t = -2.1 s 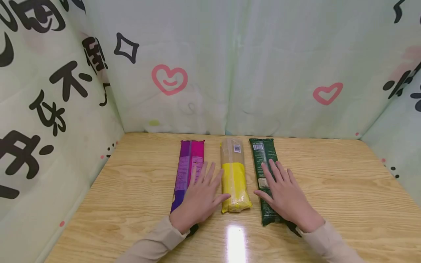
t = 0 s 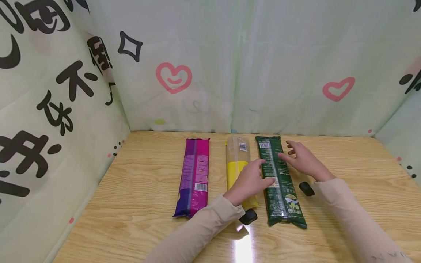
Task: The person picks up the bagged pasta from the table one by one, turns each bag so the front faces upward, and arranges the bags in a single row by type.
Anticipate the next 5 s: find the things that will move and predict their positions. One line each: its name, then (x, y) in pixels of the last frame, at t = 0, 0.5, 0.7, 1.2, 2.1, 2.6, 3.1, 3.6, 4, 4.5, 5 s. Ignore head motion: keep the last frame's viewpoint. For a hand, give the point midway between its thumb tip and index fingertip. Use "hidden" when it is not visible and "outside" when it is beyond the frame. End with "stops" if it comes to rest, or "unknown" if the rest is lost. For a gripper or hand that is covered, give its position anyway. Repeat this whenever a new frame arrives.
green Olivoila spaghetti bag: (277, 179) (277, 179) (277, 179) (277, 179) (278, 177) (280, 176) (284, 175) (283, 172) (283, 172) (282, 171) (285, 168)
left hand: (275, 168) (276, 168) (275, 168) (272, 169) (274, 168) (275, 167) (280, 163) (286, 163) (286, 164) (283, 162) (284, 159)
right hand: (285, 147) (284, 146) (284, 147) (284, 151) (285, 154) (287, 150) (290, 147) (289, 143) (287, 143) (286, 144) (294, 139)

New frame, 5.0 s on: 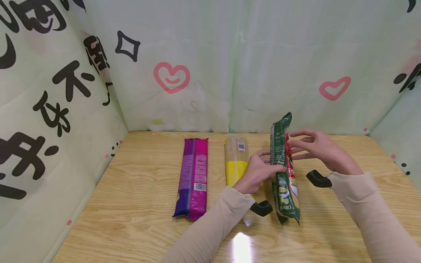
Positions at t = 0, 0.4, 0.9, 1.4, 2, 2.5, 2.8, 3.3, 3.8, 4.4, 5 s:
left hand: (282, 158) (282, 156) (284, 157) (284, 160) (282, 164) (279, 165) (279, 165) (283, 166) (282, 165) (284, 167) (287, 172)

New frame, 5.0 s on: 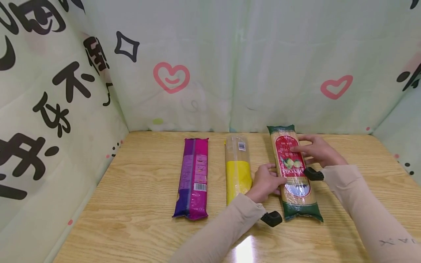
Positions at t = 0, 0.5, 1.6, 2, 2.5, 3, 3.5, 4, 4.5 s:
left hand: (288, 172) (289, 174) (276, 166) (264, 162) (246, 158) (236, 162) (233, 166) (235, 167) (237, 168)
right hand: (295, 142) (297, 146) (291, 143) (284, 144) (273, 144) (262, 150) (256, 152) (251, 154) (249, 155)

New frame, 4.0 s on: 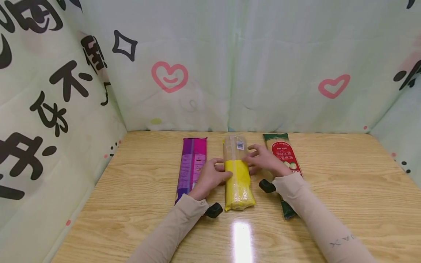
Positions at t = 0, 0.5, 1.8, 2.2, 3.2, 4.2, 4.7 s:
yellow and clear spaghetti bag: (237, 171) (238, 171) (238, 167) (237, 166) (236, 164) (236, 161) (239, 159)
left hand: (234, 166) (235, 167) (236, 163) (236, 160) (241, 160) (236, 158) (239, 157)
right hand: (250, 153) (248, 154) (249, 149) (248, 148) (246, 145) (251, 140) (252, 139)

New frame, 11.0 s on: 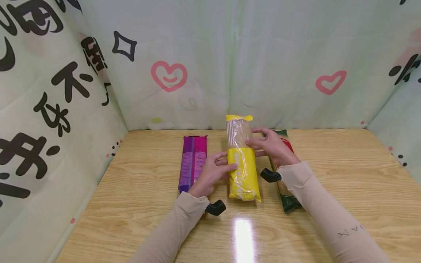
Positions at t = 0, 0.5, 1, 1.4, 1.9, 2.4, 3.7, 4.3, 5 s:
yellow and clear spaghetti bag: (242, 157) (243, 160) (243, 162) (244, 164) stops
left hand: (238, 158) (241, 161) (241, 162) (241, 162) (241, 162) (236, 158) (211, 153) (192, 154) (187, 161)
right hand: (253, 135) (253, 138) (253, 141) (253, 143) (253, 145) (254, 147) (234, 142) (219, 148) (211, 155)

